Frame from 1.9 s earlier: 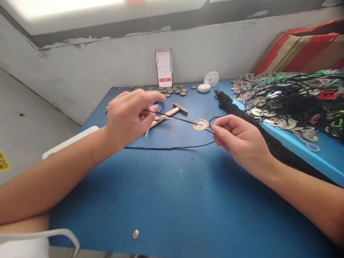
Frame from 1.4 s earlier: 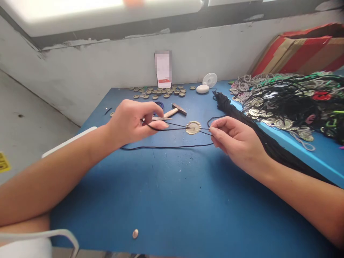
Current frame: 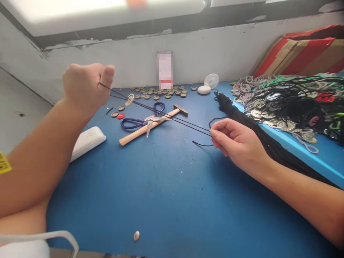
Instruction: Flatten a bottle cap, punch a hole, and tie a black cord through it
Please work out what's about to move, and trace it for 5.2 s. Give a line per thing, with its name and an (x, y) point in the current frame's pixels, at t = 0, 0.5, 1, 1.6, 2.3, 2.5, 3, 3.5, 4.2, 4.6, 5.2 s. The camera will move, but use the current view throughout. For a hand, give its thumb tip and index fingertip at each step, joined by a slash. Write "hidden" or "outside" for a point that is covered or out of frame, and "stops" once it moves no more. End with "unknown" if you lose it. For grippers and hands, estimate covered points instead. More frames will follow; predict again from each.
flattened metal bottle cap: (130, 100) (126, 89) (134, 92) (141, 95) (141, 91) (137, 91) (142, 90) (178, 139) (210, 154) (207, 153) (211, 149)
black cord: (159, 113) (151, 104) (174, 126) (178, 113) (180, 108) (178, 109) (179, 108) (193, 140) (212, 167) (210, 170) (208, 168)
left hand: (113, 62)/(115, 83) (59, 5)/(92, 45) (150, 114)/(146, 114) unknown
right hand: (207, 131)/(211, 135) (209, 130)/(212, 133) (208, 133)/(211, 136) (212, 127)/(218, 131) (219, 124)/(224, 127) (219, 125)/(223, 128) (218, 124)/(224, 126) (215, 121)/(220, 126) (203, 134)/(202, 141) (200, 136)/(194, 144) (202, 131)/(205, 134)

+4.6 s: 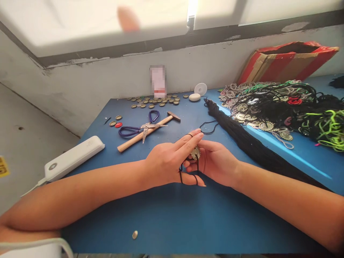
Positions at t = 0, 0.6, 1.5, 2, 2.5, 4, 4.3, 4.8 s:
flattened metal bottle cap: (195, 153) (198, 150) (206, 143) (164, 113) (165, 149) hidden hidden hidden
black cord: (197, 168) (196, 166) (186, 133) (152, 109) (157, 146) (186, 141) (180, 141) (181, 140)
left hand: (205, 190)/(208, 136) (204, 189)/(207, 137) (177, 126)/(175, 125) (114, 78)/(118, 88) (126, 123)/(125, 118) (187, 138)/(181, 144) (182, 133)/(175, 139) (178, 130)/(174, 132)
right hand: (188, 139)/(184, 147) (191, 135)/(194, 138) (199, 128)/(203, 131) (206, 126)/(208, 130) (198, 131)/(204, 134) (189, 138)/(195, 143) (186, 140)/(192, 145) (182, 147)/(190, 152)

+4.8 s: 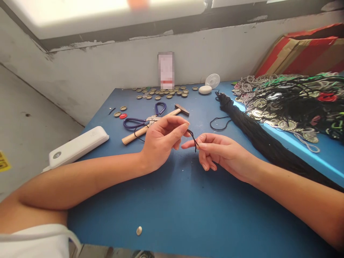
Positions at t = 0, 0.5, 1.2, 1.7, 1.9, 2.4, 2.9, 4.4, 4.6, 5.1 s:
black cord: (192, 135) (188, 131) (188, 127) (192, 129) (195, 134) (195, 141) (198, 137) (198, 138) (198, 138) (196, 141)
left hand: (190, 124)/(185, 125) (178, 117)/(175, 114) (174, 117)/(173, 113) (176, 127)/(178, 122) (183, 133)/(185, 131) (204, 144)/(199, 141) (198, 138)/(191, 142) (199, 140)/(201, 139) (198, 140)/(202, 137) (197, 146)/(199, 144)
right hand: (194, 143)/(201, 149) (202, 135)/(207, 141) (207, 129)/(210, 133) (213, 123)/(216, 125) (207, 128)/(210, 129) (195, 140)/(199, 142) (204, 140)/(200, 131) (202, 145)/(199, 150) stops

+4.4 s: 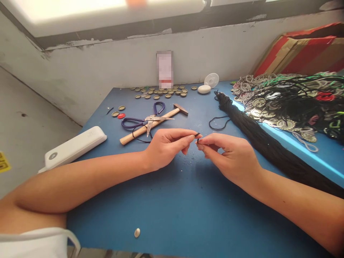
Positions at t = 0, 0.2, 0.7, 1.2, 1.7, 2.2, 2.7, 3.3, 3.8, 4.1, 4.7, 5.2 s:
black cord: (197, 138) (198, 138) (195, 141) (198, 138) (197, 140) (195, 144) (200, 144) (198, 141) (200, 136) (199, 138) stops
left hand: (199, 140)/(201, 139) (197, 140)/(201, 137) (196, 146)/(199, 144) (200, 145)/(197, 145) (199, 144)/(196, 140) (196, 145)/(200, 145) (207, 143)/(199, 149) (202, 139)/(195, 143) (200, 137)/(194, 141) (199, 137)/(193, 142) (200, 139)/(194, 144) (199, 139)/(189, 141)
right hand: (201, 145)/(199, 150) (202, 145)/(198, 150) (201, 145)/(199, 149) (197, 146)/(198, 143) (197, 146)/(200, 147) (198, 146)/(201, 148) (202, 144)/(203, 144) (198, 146)/(203, 144) (209, 135)/(212, 137) (202, 141)/(203, 134) (200, 142)/(199, 135) (205, 143)/(206, 143)

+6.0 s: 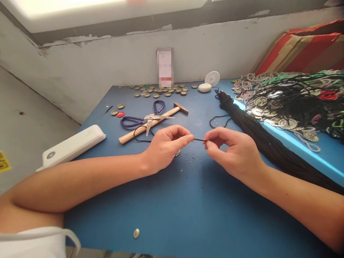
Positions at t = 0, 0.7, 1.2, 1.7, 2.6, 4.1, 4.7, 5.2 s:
flattened metal bottle cap: (177, 153) hidden hidden hidden (172, 149) (190, 118) (199, 115) (192, 126)
black cord: (198, 140) (198, 143) (200, 142) (198, 144) (190, 147) (201, 118) (206, 115) (201, 127)
left hand: (200, 137)/(190, 141) (201, 138)/(194, 143) (203, 142)/(193, 142) (201, 140)/(193, 142) (166, 141)/(169, 143) (166, 116)/(160, 120) (161, 110)/(146, 115) (157, 104)/(142, 109)
right hand: (207, 145)/(205, 144) (197, 146)/(202, 146) (198, 144)/(204, 143) (193, 151)/(199, 141) (212, 141)/(207, 139) (236, 103)/(234, 108) (256, 88)/(226, 108) (253, 99)/(196, 113)

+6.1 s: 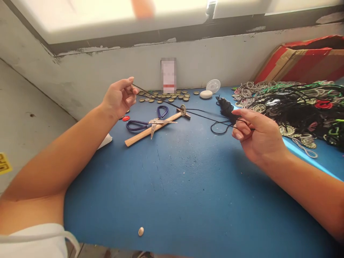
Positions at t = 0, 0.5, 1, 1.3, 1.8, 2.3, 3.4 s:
flattened metal bottle cap: (183, 110) (187, 130) (215, 30) (191, 105) (209, 180) outside hidden
black cord: (191, 112) (194, 129) (197, 43) (192, 92) (185, 158) outside outside
left hand: (134, 79)/(127, 89) (141, 95)/(144, 98) (129, 64)/(122, 81) (141, 77)/(135, 91) (145, 76)/(137, 95) (147, 72)/(138, 93) (158, 75)/(155, 101)
right hand: (244, 104)/(238, 113) (257, 104)/(247, 117) (290, 61)/(290, 91) (261, 57)/(274, 81) (279, 49)/(275, 90) (285, 48)/(286, 77) (274, 53)/(268, 84)

